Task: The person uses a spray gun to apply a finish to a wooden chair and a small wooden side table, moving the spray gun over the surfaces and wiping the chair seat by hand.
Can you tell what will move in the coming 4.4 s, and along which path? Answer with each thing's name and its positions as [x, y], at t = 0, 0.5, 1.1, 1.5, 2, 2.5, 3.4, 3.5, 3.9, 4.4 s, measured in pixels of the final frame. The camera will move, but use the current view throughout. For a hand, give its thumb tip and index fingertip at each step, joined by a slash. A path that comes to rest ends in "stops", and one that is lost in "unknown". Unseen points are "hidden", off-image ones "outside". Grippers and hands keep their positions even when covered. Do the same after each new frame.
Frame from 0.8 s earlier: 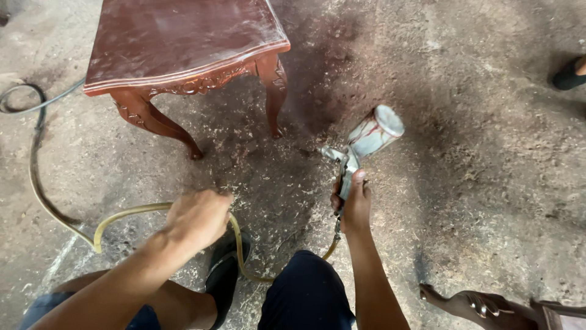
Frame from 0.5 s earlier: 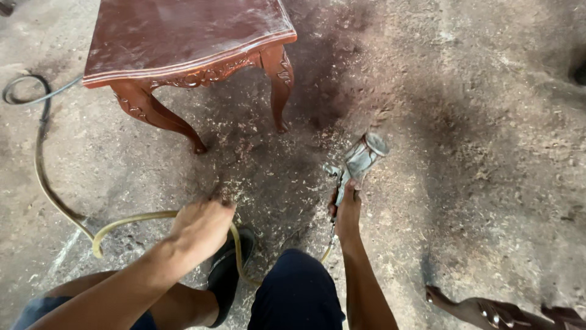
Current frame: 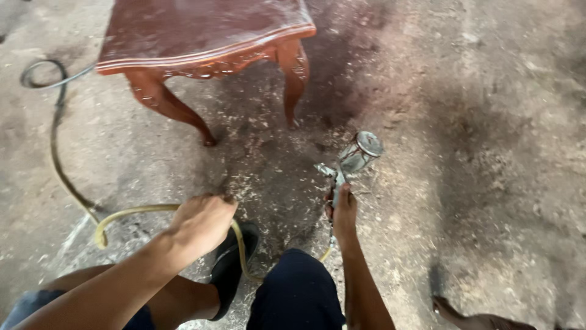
metal spray gun with paint cup: [346, 167] [284, 140] [273, 143] [281, 148] [273, 121] [266, 91] [269, 87] [268, 93] [260, 140] [258, 136]
yellow air hose: [154, 208] [134, 210] [127, 212] [130, 216] [96, 215] [99, 161] [136, 184] [130, 189] [92, 235] [52, 247]
left hand: [216, 217]/[219, 211] [220, 224]/[219, 219] [200, 225]/[203, 230] [212, 224]/[211, 228] [180, 201]/[182, 201] [181, 136]/[169, 133] [198, 159]/[191, 156] [197, 167]/[192, 161] [195, 223]/[182, 227] [171, 240]/[164, 233]
right hand: [349, 185]/[333, 196] [296, 163]/[282, 181] [284, 178]/[275, 186] [286, 171]/[284, 184] [271, 151]/[269, 152] [272, 99]/[257, 116] [267, 99]/[262, 115] [268, 107]/[262, 123] [265, 165]/[267, 173] [254, 169]/[264, 168]

